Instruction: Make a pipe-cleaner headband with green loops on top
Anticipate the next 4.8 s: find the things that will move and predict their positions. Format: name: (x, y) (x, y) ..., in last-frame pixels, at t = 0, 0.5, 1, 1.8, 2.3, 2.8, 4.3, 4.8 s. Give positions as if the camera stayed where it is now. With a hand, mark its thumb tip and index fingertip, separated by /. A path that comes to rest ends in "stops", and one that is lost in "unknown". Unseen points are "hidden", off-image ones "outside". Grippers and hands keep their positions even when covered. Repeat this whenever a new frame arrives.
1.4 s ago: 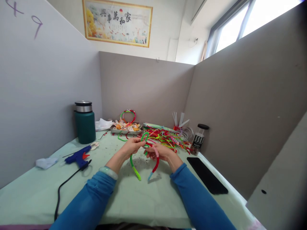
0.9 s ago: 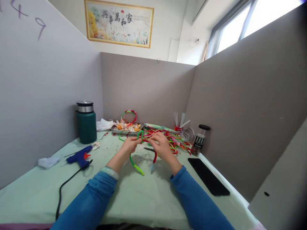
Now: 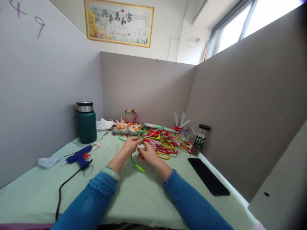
multicolored pipe-cleaner headband with green loops: (142, 142) (142, 143) (144, 142) (145, 142) (146, 144) (144, 143) (147, 146) (148, 146)
left hand: (145, 138)/(141, 142) (145, 139)/(141, 143) (144, 139)/(140, 144) (146, 141)/(142, 145) (149, 143)/(146, 145) (147, 141)/(142, 145) (151, 146)/(146, 149) (152, 146)/(147, 149)
right hand: (138, 149)/(138, 146) (144, 146)/(142, 146) (151, 139)/(151, 143) (152, 137)/(151, 142) (150, 143)/(151, 143) (147, 146)/(150, 145) (150, 139)/(153, 144) (152, 135)/(156, 142)

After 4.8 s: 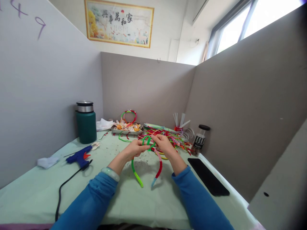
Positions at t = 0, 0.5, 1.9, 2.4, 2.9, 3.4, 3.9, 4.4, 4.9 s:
right hand: (151, 135)/(155, 142) (152, 140)/(155, 143) (149, 146)/(149, 147) (150, 143)/(150, 144) (152, 138)/(151, 144) (149, 144)/(150, 149) (148, 144)/(151, 149) (149, 146)/(149, 148) (149, 139)/(152, 141)

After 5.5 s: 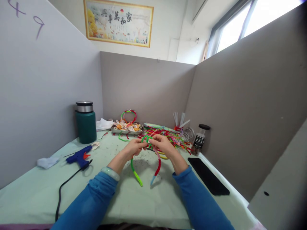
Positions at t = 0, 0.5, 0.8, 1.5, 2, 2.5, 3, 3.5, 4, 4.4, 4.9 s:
right hand: (150, 140)/(152, 142) (150, 143)/(148, 142) (151, 142)/(152, 144) (153, 145)/(152, 144) (154, 147)/(152, 144) (149, 142)/(153, 143) (155, 146)/(152, 139) (153, 141)/(158, 143) (156, 138)/(155, 139) (152, 146)/(152, 146) (152, 145)/(152, 146)

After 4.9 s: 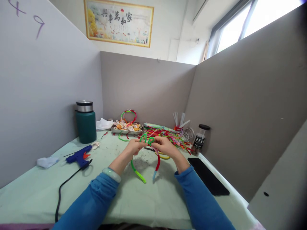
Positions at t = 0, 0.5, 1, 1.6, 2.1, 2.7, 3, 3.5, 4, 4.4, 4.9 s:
left hand: (148, 144)/(144, 145) (149, 144)/(146, 146) (150, 145)/(146, 146) (151, 147)/(148, 148) (151, 148)/(146, 149) (151, 147)/(147, 147) (150, 147)/(146, 148) (151, 147)/(147, 146) (151, 147)/(146, 149) (154, 150)/(149, 152) (148, 144)/(147, 149)
right hand: (152, 145)/(151, 146) (148, 144)/(149, 144) (151, 143)/(152, 145) (151, 136)/(155, 142) (156, 139)/(153, 138) (152, 139)/(152, 141) (151, 140)/(151, 143) (151, 140)/(152, 143) (151, 138)/(152, 139) (148, 140)/(149, 143) (151, 136)/(153, 140)

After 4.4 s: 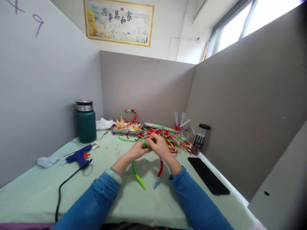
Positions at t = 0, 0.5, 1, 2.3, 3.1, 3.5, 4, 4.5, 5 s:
multicolored pipe-cleaner headband with green loops: (147, 146) (150, 146) (151, 146) (154, 148) (151, 146) (150, 144) stops
left hand: (154, 150)/(149, 151) (149, 143)/(148, 148) (151, 145)/(148, 151) (154, 148)/(150, 151) (151, 145)/(147, 149) (149, 143)/(147, 146) (151, 145)/(150, 150) (147, 147)/(148, 148) (148, 144)/(145, 144)
right hand: (148, 140)/(149, 143) (151, 135)/(153, 140) (151, 137)/(152, 140) (153, 148)/(154, 147) (156, 138)/(154, 142) (149, 144)/(152, 145) (149, 141)/(150, 141) (148, 139)/(150, 144) (149, 142)/(151, 145)

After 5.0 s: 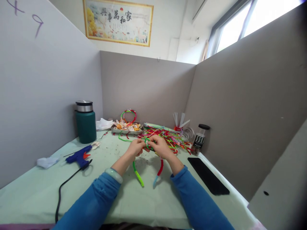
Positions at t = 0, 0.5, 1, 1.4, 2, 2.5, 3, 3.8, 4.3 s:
right hand: (149, 142)/(151, 145) (155, 134)/(154, 137) (151, 145)/(149, 145) (154, 142)/(152, 139) (150, 142)/(153, 144) (149, 143)/(153, 146) (149, 143)/(152, 144) (147, 141)/(147, 142) (148, 142)/(152, 146)

